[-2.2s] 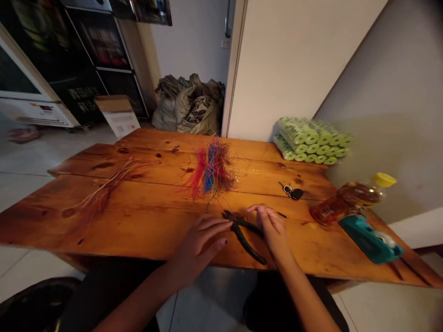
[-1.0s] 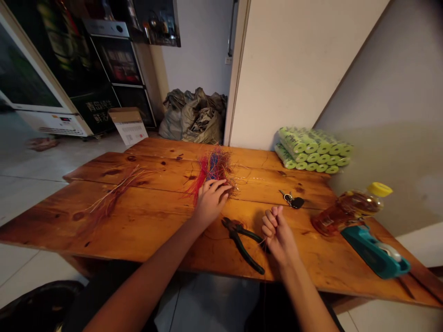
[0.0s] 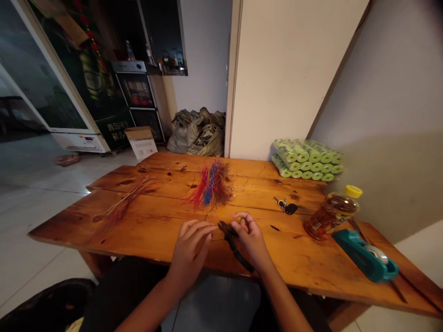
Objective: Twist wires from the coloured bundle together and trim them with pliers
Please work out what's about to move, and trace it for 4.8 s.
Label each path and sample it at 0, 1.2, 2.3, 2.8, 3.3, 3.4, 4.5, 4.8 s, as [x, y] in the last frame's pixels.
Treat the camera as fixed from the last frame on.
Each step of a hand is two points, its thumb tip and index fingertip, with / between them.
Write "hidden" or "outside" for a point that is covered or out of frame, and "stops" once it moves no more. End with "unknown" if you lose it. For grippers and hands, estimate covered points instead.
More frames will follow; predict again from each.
small bunch of thin coloured wires: [237, 231] [250, 248] [240, 248] [242, 251] [240, 251] [243, 251] [272, 243] [258, 245]
left hand: [210, 235]/[218, 228] [250, 253]/[256, 252] [239, 256]/[245, 266] [238, 261]/[242, 270] [236, 258]/[241, 271] [236, 258]/[243, 270] [201, 236]/[205, 248] [228, 252]/[231, 245]
right hand: [235, 221]/[235, 219] [278, 213]/[268, 229] [260, 211]/[255, 224] [269, 209]/[266, 222] [263, 210]/[260, 224] [268, 209]/[265, 224] [296, 210]/[295, 231] [279, 208]/[278, 229]

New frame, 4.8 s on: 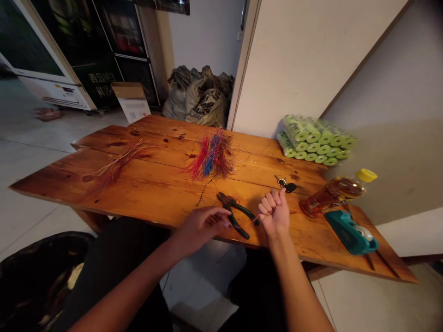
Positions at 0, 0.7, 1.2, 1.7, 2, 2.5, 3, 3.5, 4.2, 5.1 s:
dark green-handled cutting pliers: [233, 208] [233, 208] [233, 208] [233, 208] [233, 208] [228, 204] [240, 199] [166, 229] [170, 225] [213, 198]
small bunch of thin coloured wires: [258, 218] [271, 215] [268, 215] [238, 225] [219, 233] [165, 172] [126, 165] [105, 173] [107, 176] [146, 175]
left hand: [230, 222]/[232, 216] [190, 199]/[189, 204] [189, 202]/[190, 199] [241, 229]/[247, 235] [228, 217]/[228, 227] [152, 151]/[157, 156] [111, 148]/[119, 164] [88, 155]/[107, 184] [96, 162]/[114, 194] [140, 160]/[144, 181]
right hand: [285, 185]/[280, 205] [299, 190]/[297, 206] [297, 190]/[295, 206] [259, 186]/[257, 204] [255, 186]/[247, 193] [221, 208]/[235, 196] [240, 196]/[235, 200] [177, 229]/[163, 235] [183, 219]/[169, 234] [223, 192]/[214, 196]

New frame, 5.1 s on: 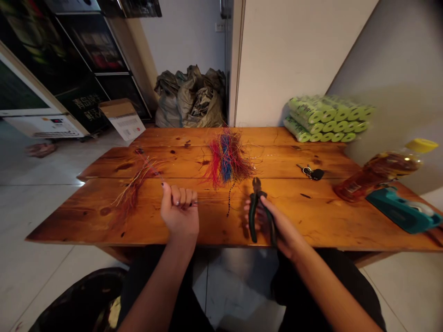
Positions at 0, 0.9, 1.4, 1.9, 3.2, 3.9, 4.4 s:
dark green-handled cutting pliers: [260, 209] [288, 197] stops
small bunch of thin coloured wires: [176, 198] [231, 199] [259, 214] [237, 217] [224, 200] [224, 203] [226, 210]
left hand: [165, 183]/[176, 206] [233, 195]/[229, 217] [221, 196]/[229, 196] [235, 210]/[235, 215] [223, 197]/[223, 196] [222, 200]/[220, 201] [223, 205]/[220, 204]
right hand: [260, 198]/[249, 204] [232, 193]/[226, 195] [263, 199]/[262, 203] [237, 220]/[236, 224] [242, 191]/[241, 191] [244, 191]/[242, 193] [245, 188]/[243, 189]

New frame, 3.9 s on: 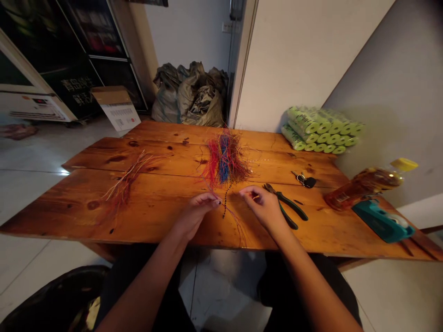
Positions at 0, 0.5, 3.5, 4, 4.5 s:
small bunch of thin coloured wires: [223, 205] [225, 212] [198, 186] [186, 188] [193, 196]
left hand: [220, 201]/[219, 202] [222, 207]/[219, 206] [197, 185]/[192, 186] [178, 179]/[176, 179] [184, 182]/[181, 181]

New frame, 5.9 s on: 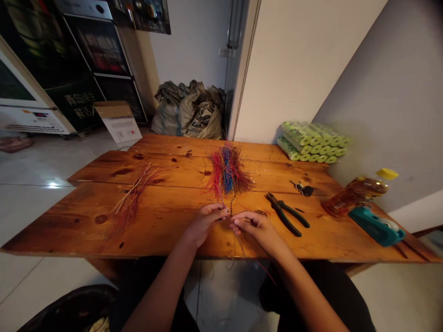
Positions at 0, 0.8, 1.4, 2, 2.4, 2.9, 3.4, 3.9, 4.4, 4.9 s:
small bunch of thin coloured wires: [231, 219] [232, 243] [211, 217] [227, 220] [233, 223] [236, 225] [238, 227] [240, 225] [237, 224] [246, 225]
left hand: [229, 211]/[229, 212] [233, 242]/[232, 240] [210, 207]/[204, 205] [226, 214]/[223, 215] [234, 218]/[231, 220] [235, 220]/[233, 223] [237, 223]/[235, 226] [240, 219]/[234, 211] [238, 218]/[231, 213] [239, 219]/[238, 216]
right hand: [235, 221]/[232, 222] [233, 247]/[229, 252] [259, 215]/[257, 215] [260, 218]/[261, 221] [255, 227]/[253, 228] [255, 229]/[253, 230] [253, 222]/[252, 224] [242, 227]/[240, 219] [237, 223]/[239, 224] [247, 223]/[246, 223]

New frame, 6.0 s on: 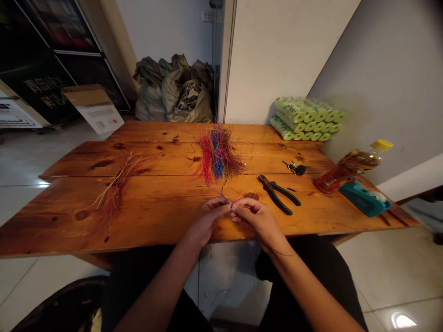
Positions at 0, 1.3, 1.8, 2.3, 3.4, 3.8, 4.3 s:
left hand: [231, 206]/[230, 205] [235, 215]/[234, 214] [235, 210]/[235, 209] [232, 207]/[228, 208] [231, 211]/[233, 208] [232, 208]/[230, 207] [234, 206]/[235, 206]
right hand: [234, 208]/[234, 206] [238, 215]/[235, 217] [238, 212]/[237, 215] [235, 213]/[233, 214] [238, 210]/[238, 210] stops

